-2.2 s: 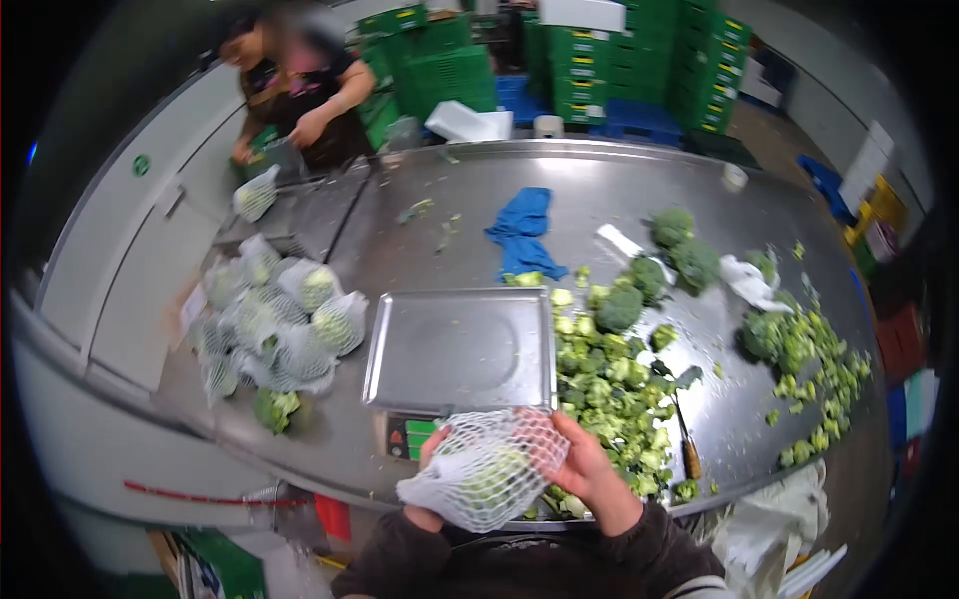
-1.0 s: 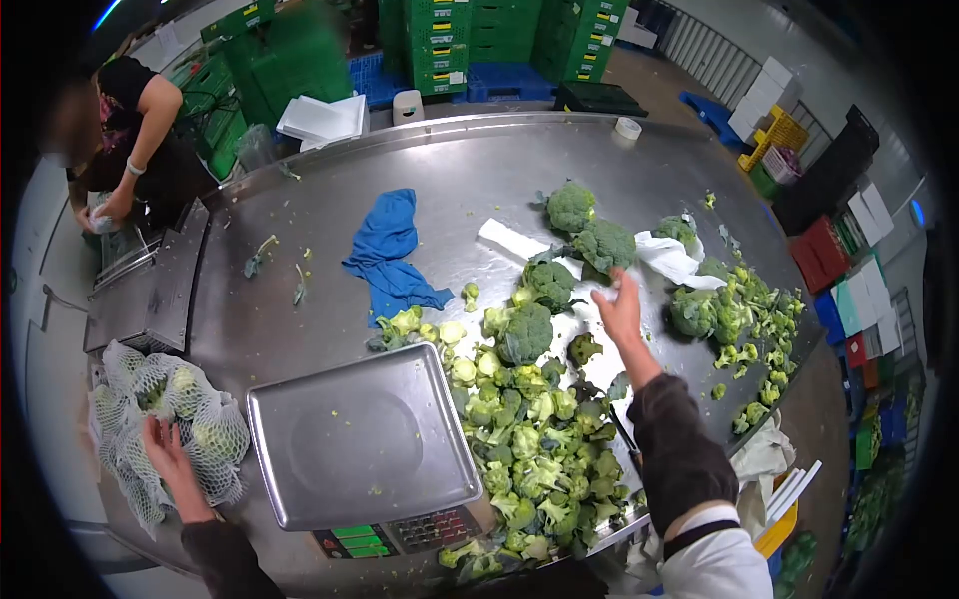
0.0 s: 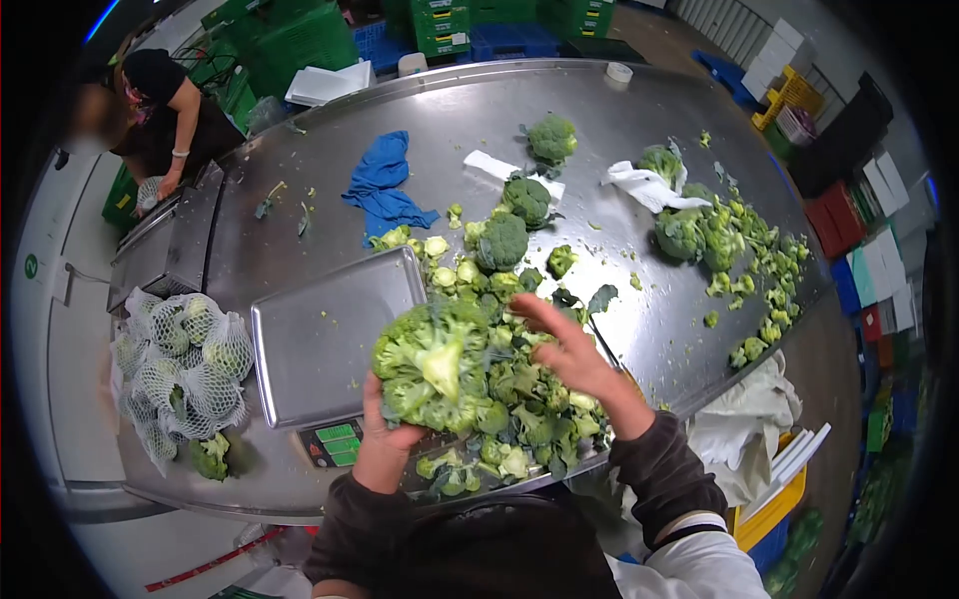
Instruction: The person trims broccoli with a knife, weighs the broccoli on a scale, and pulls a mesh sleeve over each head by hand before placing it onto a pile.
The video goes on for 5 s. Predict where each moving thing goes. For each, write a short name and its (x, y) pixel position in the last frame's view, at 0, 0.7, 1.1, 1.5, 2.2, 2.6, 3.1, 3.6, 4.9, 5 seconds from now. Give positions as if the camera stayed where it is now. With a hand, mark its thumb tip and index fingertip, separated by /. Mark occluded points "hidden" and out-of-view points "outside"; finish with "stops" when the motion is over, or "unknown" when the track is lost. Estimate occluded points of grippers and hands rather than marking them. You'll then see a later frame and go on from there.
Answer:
large broccoli head: (435, 364) (420, 376) (437, 375) (475, 375) (472, 339) (475, 332) (475, 348) (459, 362) (389, 332) (355, 329)
knife with wooden handle: (611, 355) (562, 373) (554, 373) (566, 363) (568, 361) (604, 318) (560, 342) (581, 344) (577, 291) (586, 290)
left hand: (369, 366)/(414, 340) (427, 422)/(390, 348) (455, 420)/(405, 346) (494, 416)/(449, 358) (473, 349)/(450, 322) (477, 333)/(453, 310) (475, 321)/(476, 328) (449, 348)/(454, 350) (400, 347)/(367, 308) (370, 351)/(331, 309)
right hand: (529, 343)/(528, 298) (573, 399)/(585, 382) (561, 395)/(570, 384) (588, 382)/(585, 372) (597, 363)/(610, 350) (628, 334)/(627, 328) (584, 357)/(602, 341) (597, 359)/(611, 352) (574, 312)/(585, 310) (584, 309)/(598, 299)

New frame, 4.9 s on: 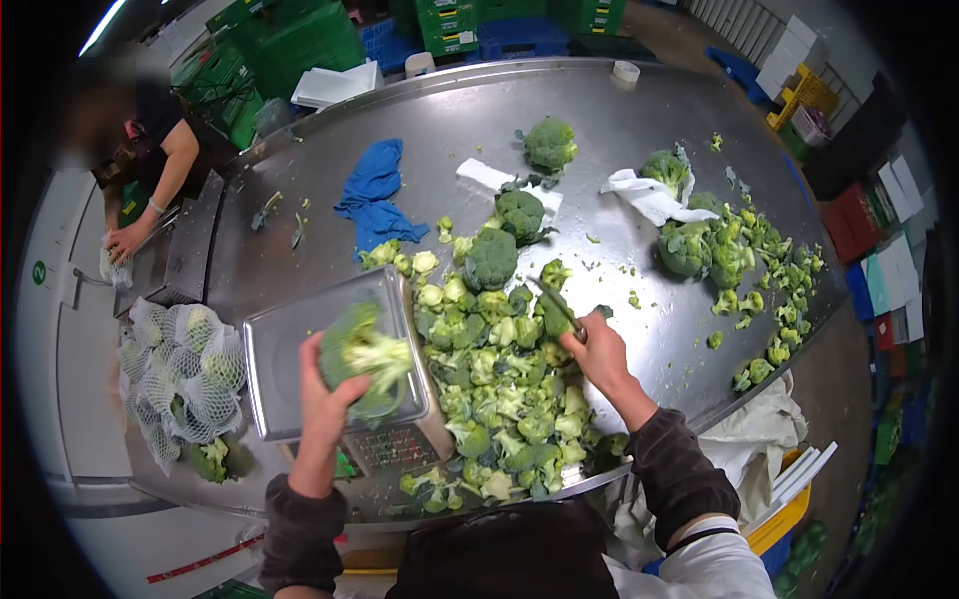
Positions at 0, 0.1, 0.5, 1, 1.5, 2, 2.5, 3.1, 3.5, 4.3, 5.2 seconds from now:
large broccoli head: (363, 359) (332, 354) (317, 364) stops
knife with wooden handle: (566, 313) (578, 311) (591, 269) (595, 290) stops
white foam mesh sleeve: (502, 183) (502, 183) (502, 183) (577, 196) (439, 439) (572, 456) (589, 437) stops
small broccoli floret: (556, 317) (556, 317) (556, 317) (556, 317) (556, 317) (556, 317) (556, 317) (579, 309) (562, 323) (481, 415) (530, 385)
left hand: (365, 381)/(339, 337) (341, 381)/(305, 337) (321, 393)/(280, 346) (263, 407)/(242, 384) (476, 431)/(463, 415) (356, 442)/(365, 436) (369, 427)/(375, 421) (396, 439)/(398, 431) (431, 431)/(435, 421) (457, 445)/(471, 427) (424, 415)/(426, 417)
right hand: (561, 337)/(574, 334) (572, 333)/(590, 322) (582, 267)/(593, 255) (593, 212)/(596, 197) (473, 424)/(455, 411) (607, 358)/(595, 351) (626, 348)/(627, 335) (581, 312)/(582, 291) (589, 317)/(572, 300) (477, 416)/(470, 402) (539, 376)/(528, 365)

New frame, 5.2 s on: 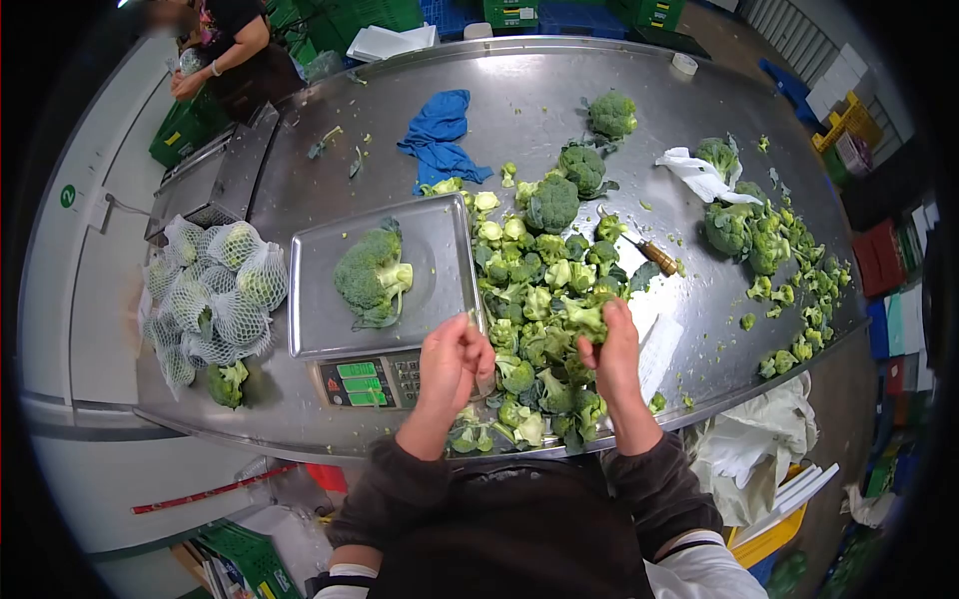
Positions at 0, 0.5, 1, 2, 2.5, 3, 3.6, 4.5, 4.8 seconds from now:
large broccoli head: (372, 274) (372, 274) (377, 274) (381, 272) (386, 291) (384, 279) stops
white foam mesh sleeve: (656, 356) (656, 356) (656, 356) (656, 356) (656, 356) (656, 356) (551, 388) (463, 384) (419, 393)
small broccoli floret: (589, 316) (479, 337) (404, 270) (393, 259) (399, 263) stops
left hand: (485, 330)/(486, 333) (458, 323)/(463, 315) (357, 248)/(359, 236) (363, 251)/(366, 236) (371, 253)/(377, 241) (367, 327)/(346, 284) (555, 364)/(552, 357) (377, 349)/(400, 350) (395, 378)/(413, 371)
right hand: (601, 305)/(588, 298) (489, 357)/(485, 300) (406, 289)/(414, 254) (396, 253)/(404, 219) (388, 228)/(380, 234) (665, 341)/(697, 325) (591, 333)/(618, 287) (466, 382)/(439, 391) (446, 333)/(426, 342)

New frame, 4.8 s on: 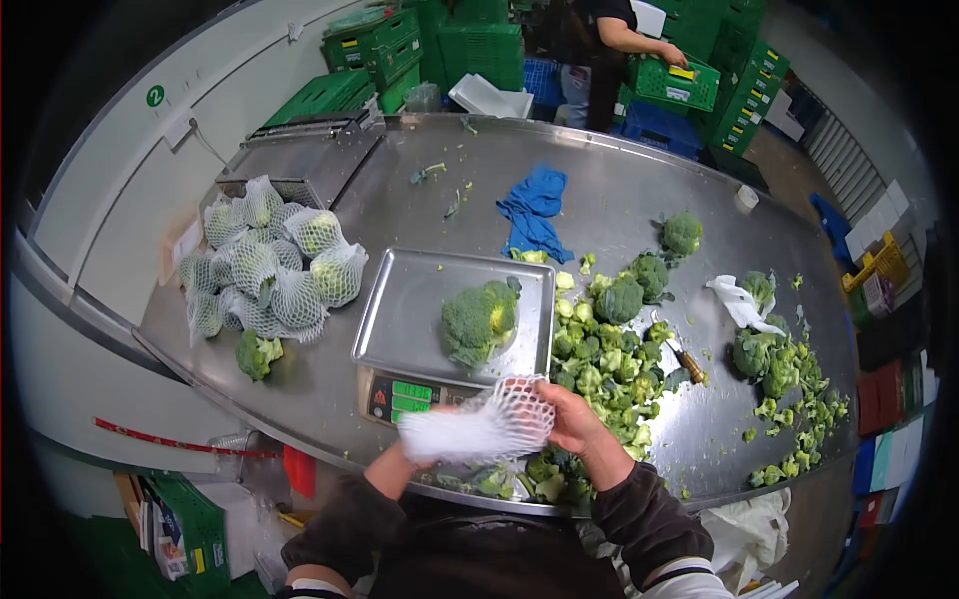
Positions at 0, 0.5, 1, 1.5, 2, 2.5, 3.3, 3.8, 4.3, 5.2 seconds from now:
large broccoli head: (477, 322) (477, 322) (470, 432) (304, 234) (279, 227) stops
white foam mesh sleeve: (479, 427) (479, 361) (463, 427) (304, 232) (279, 225) stops
round broccoli head: (752, 353) (752, 353) (752, 353) (752, 353) (753, 343) (723, 371) (459, 318) stops
white foam mesh sleeve: (740, 305) (740, 305) (740, 305) (740, 305) (740, 305) (740, 305) (742, 338) (742, 356) (599, 458) (449, 344)
left hand: (461, 408)/(476, 407) (413, 323)/(430, 328) (424, 389)/(456, 382) (280, 254)/(293, 244) (294, 232)/(304, 232) (556, 334)/(556, 316) (471, 350)/(443, 282) (569, 362)/(564, 317) (586, 405)/(583, 380) (407, 332)/(424, 338)
right hand: (534, 382)/(510, 384) (526, 324)/(526, 311) (535, 389)/(508, 390) (637, 367)/(628, 365) (740, 353)/(771, 345) (717, 389)/(731, 390) (756, 361)/(751, 360) (775, 333)/(784, 319) (597, 386)/(596, 370) (484, 326)/(483, 300)

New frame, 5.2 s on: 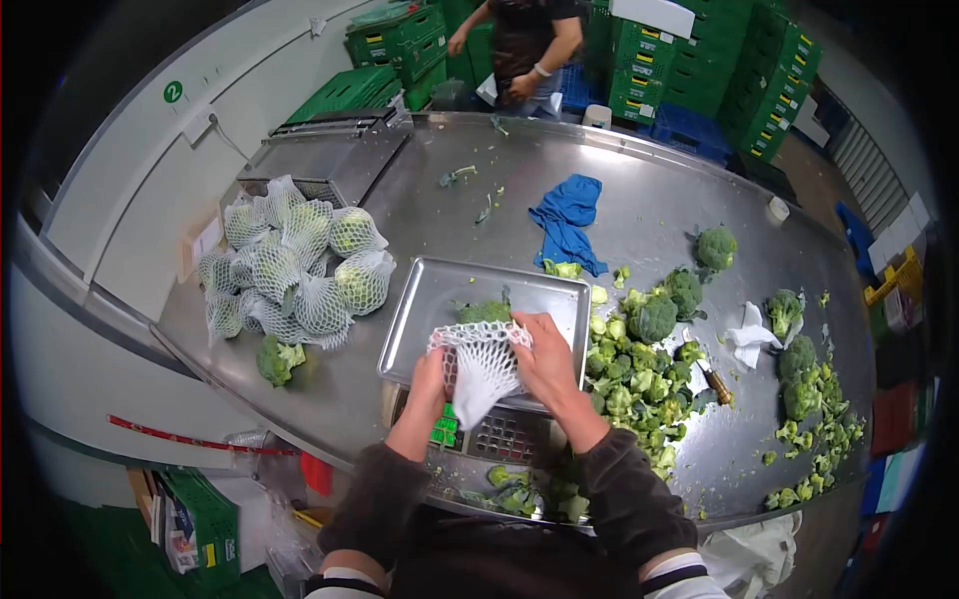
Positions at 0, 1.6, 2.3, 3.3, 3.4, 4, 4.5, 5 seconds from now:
round broccoli head: (484, 322) (261, 220) hidden hidden hidden hidden hidden hidden
white foam mesh sleeve: (481, 364) (262, 218) hidden hidden hidden hidden hidden hidden
light green broccoli head: (800, 394) (800, 394) (797, 400) (503, 338) (489, 332) (493, 352) stops
white foam mesh sleeve: (754, 337) (754, 337) (754, 337) (754, 337) (754, 337) (754, 337) (747, 324) (639, 392)
left hand: (437, 349)/(453, 355) (236, 230)/(247, 226) (425, 290)/(416, 272) (502, 358)/(491, 306) (485, 355)/(471, 306) (479, 355)/(460, 314) (506, 348)/(506, 325) (649, 379)/(647, 367)
right hand: (520, 349)/(519, 322) (609, 411)/(596, 417) (811, 400)/(832, 396) (711, 389)/(722, 372) (711, 390)/(721, 375) (760, 330)/(756, 325) (746, 318)/(747, 318) (682, 454)/(668, 430)

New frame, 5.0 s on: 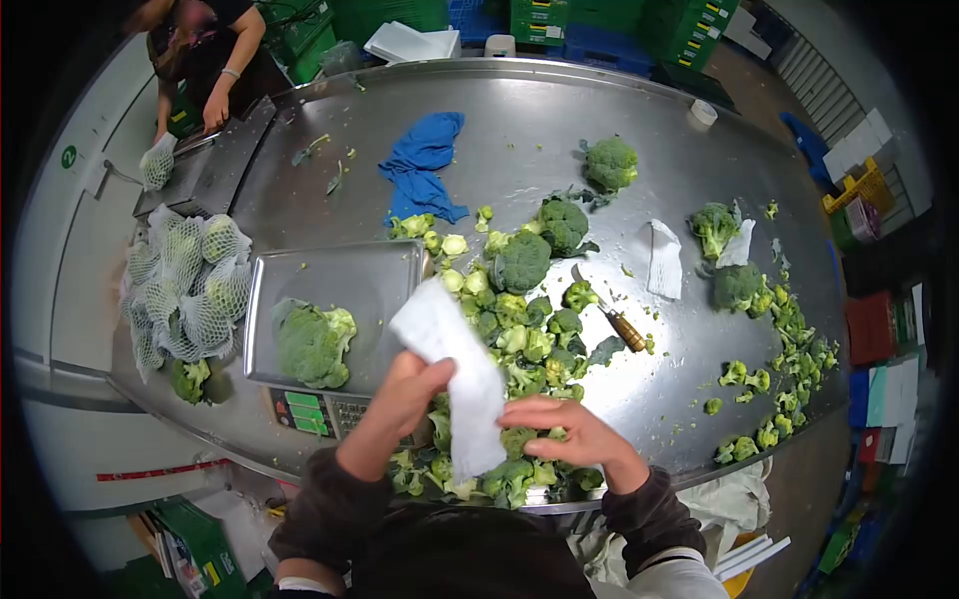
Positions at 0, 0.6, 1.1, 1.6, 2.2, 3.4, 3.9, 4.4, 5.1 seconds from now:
light green broccoli head: (315, 343) (315, 343) (315, 343) (315, 343) (320, 415) (155, 261) stops
white foam mesh sleeve: (457, 374) (444, 425) (437, 410) (343, 395) (339, 431) (153, 260) stops
dark green broccoli head: (736, 286) (736, 286) (736, 286) (736, 286) (736, 286) (736, 286) (737, 288) (682, 347) (301, 310)
left hand: (459, 361)/(469, 340) (438, 386)/(480, 393) (338, 415)/(344, 418) (291, 389)/(298, 383) (267, 380)/(302, 381) (141, 274)/(151, 261) (208, 313)/(214, 303) (423, 358)/(424, 323) (306, 336)/(273, 291)
right hand: (528, 450)/(504, 420) (511, 375)/(501, 360) (448, 404)/(423, 395) (343, 383)/(331, 360) (317, 431)/(328, 427) (600, 346)/(602, 339) (731, 281)/(775, 273) (695, 349)/(717, 334) (654, 297)/(664, 286)

